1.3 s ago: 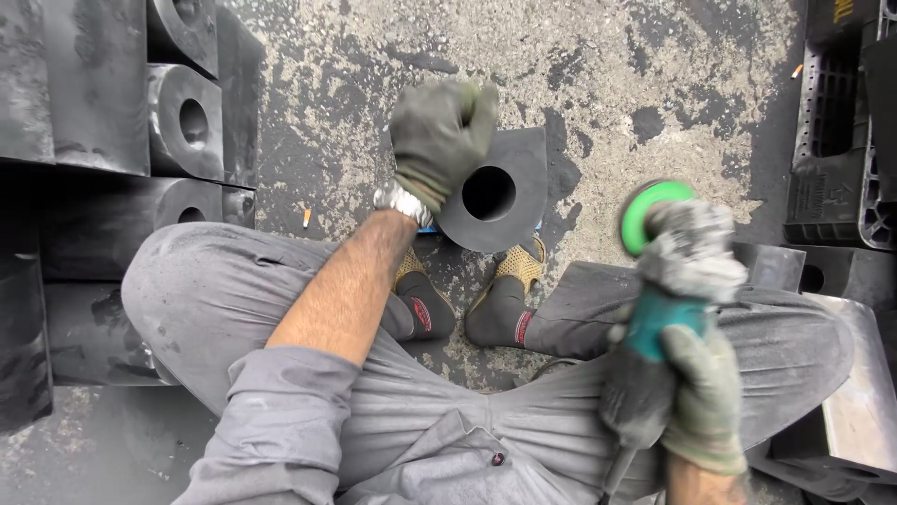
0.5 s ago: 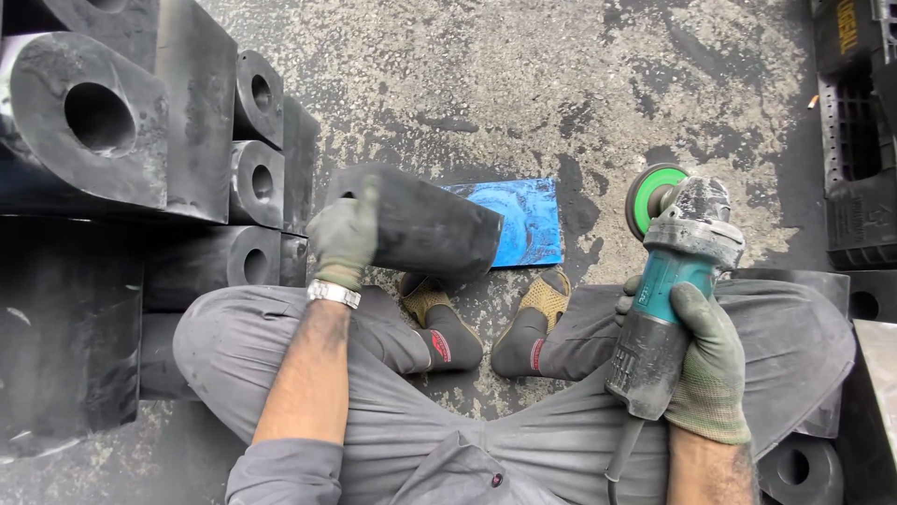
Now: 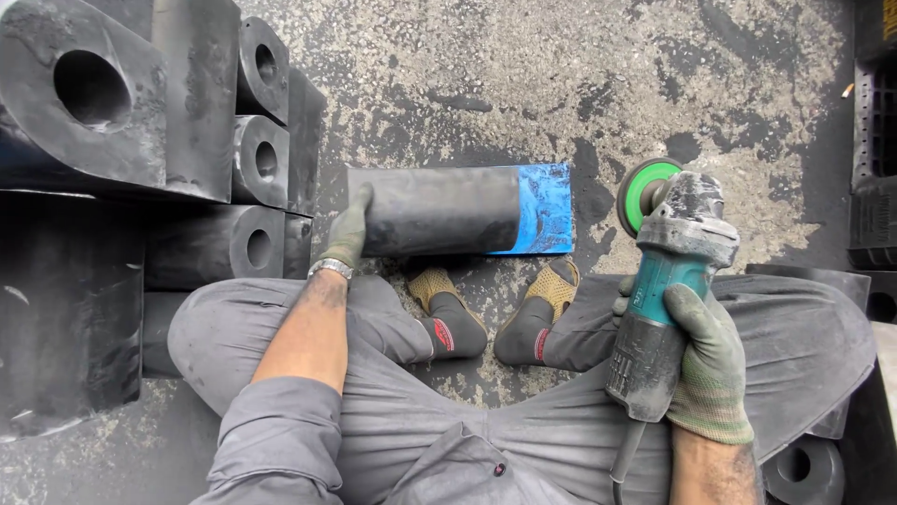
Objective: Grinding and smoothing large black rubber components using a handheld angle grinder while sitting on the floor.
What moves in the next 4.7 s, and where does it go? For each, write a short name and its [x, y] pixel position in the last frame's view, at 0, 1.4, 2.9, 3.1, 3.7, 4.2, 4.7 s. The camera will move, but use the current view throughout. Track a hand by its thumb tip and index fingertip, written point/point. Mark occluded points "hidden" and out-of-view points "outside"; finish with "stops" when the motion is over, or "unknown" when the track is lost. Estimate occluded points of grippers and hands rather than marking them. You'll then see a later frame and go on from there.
teal angle grinder with green disc: [671, 281] [393, 202] [492, 191] [533, 192] [549, 186] [741, 207] outside
black D-shaped rubber block: [435, 210] [482, 188] stops
left hand: [367, 187]/[357, 210] [384, 237]/[408, 237] [481, 218]/[490, 225] [524, 216]/[520, 225] [535, 214]/[538, 222] [683, 316]/[657, 267] [675, 397]/[687, 382]
right hand: [679, 289]/[649, 268] [386, 218]/[396, 210] [486, 199]/[487, 200] [530, 195]/[526, 196] [541, 191]/[538, 195] [784, 229]/[704, 196] outside

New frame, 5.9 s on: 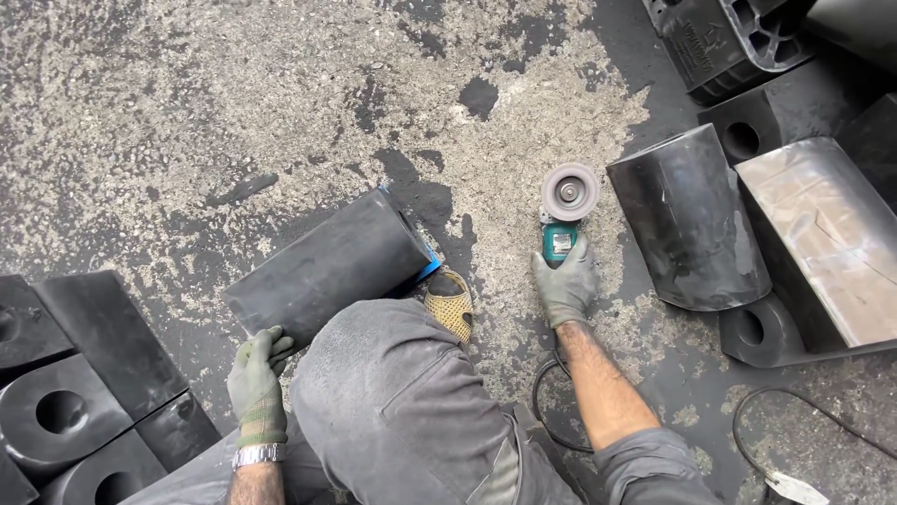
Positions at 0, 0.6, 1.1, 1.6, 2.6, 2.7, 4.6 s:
teal angle grinder with green disc: [562, 238] outside stops
black D-shaped rubber block: [329, 271] [384, 227] [242, 384] outside outside outside outside
left hand: [262, 334]/[277, 330] [297, 276]/[313, 279] outside/[134, 437] outside outside outside unknown
right hand: [533, 258]/[584, 234] [517, 239]/[530, 207] unknown

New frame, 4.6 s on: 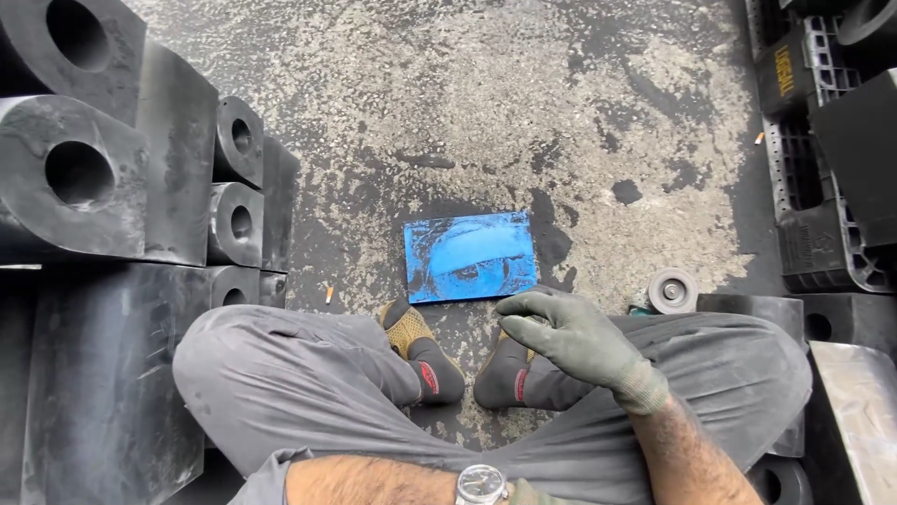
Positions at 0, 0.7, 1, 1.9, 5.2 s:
right hand: [508, 323]/[500, 311] [509, 331]/[503, 319] [511, 327]/[504, 314] [602, 259]/[581, 247] unknown

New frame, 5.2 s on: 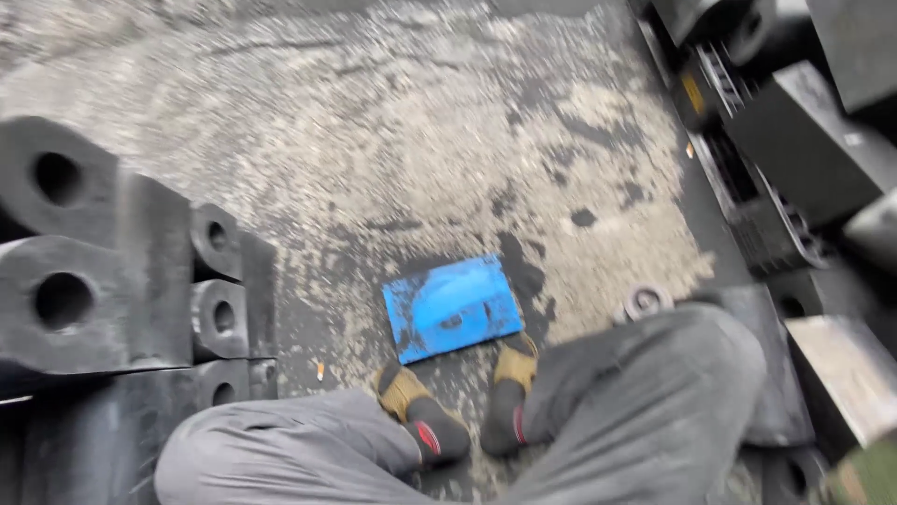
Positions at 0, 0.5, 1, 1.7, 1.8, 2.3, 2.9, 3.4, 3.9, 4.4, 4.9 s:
teal angle grinder with green disc: [641, 307] [641, 307] [641, 307] [641, 307] [641, 307] [641, 307] hidden hidden [585, 319] [620, 346] hidden
dusty black D-shaped rubber block: [844, 379] [844, 379] outside outside outside [702, 419] [481, 283] [442, 294] [451, 289] [450, 290] [448, 298]

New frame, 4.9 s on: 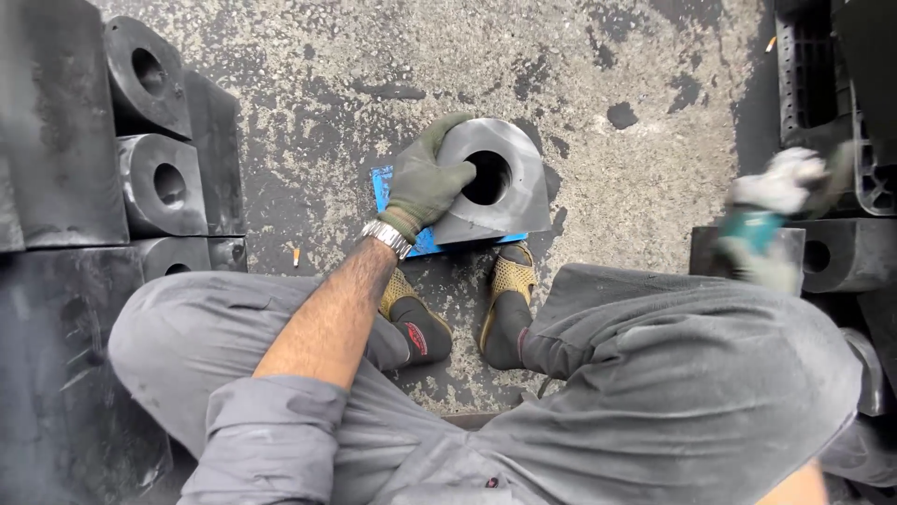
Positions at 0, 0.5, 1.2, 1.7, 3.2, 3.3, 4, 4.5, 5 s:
teal angle grinder with green disc: hidden hidden [614, 253] [578, 349] [526, 361] [547, 361] [607, 349] stops
dusty black D-shaped rubber block: [485, 182] [478, 192] [442, 222] [467, 198] [473, 191] [471, 192] [472, 193] [470, 194] [460, 197]
left hand: [467, 168]/[464, 115] [465, 161]/[443, 131] [555, 467]/[520, 404] [436, 159]/[431, 145] [438, 166]/[437, 142] [438, 167]/[436, 143] [438, 169]/[435, 145] [437, 170]/[435, 147] [449, 176]/[432, 140]

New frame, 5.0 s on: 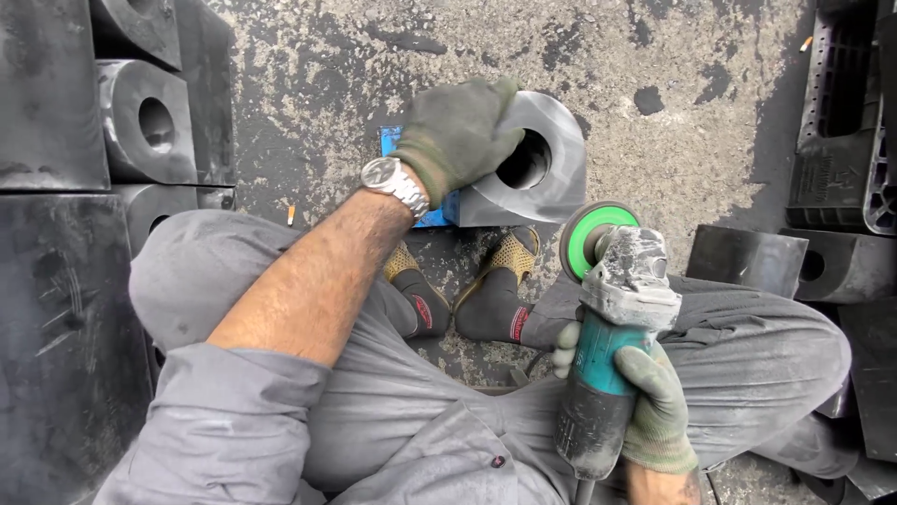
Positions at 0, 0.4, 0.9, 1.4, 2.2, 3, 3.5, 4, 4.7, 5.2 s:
teal angle grinder with green disc: [614, 344] [583, 340] [560, 339] [572, 330] [550, 324] [610, 317] [600, 329] [572, 344] [585, 359] [596, 359]
dusty black D-shaped rubber block: [520, 161] [524, 172] [524, 170] [523, 168] [522, 169] [524, 169] [518, 167] [505, 172] [511, 174] [513, 159]
left hand: [517, 136]/[501, 91] [503, 154]/[480, 111] [506, 150]/[484, 106] [504, 149]/[479, 113] [503, 130]/[475, 134] [507, 166]/[474, 121] [496, 153]/[486, 124] [502, 153]/[519, 102] [500, 176]/[454, 139] [513, 136]/[545, 81]
right hand: [628, 353]/[585, 313] [592, 337]/[560, 319] [553, 336]/[529, 325] [571, 324]/[543, 311] [561, 309]/[534, 301] [620, 310]/[585, 291] [605, 322]/[570, 304] [578, 336]/[544, 326] [583, 359]/[549, 344] [612, 353]/[569, 328]

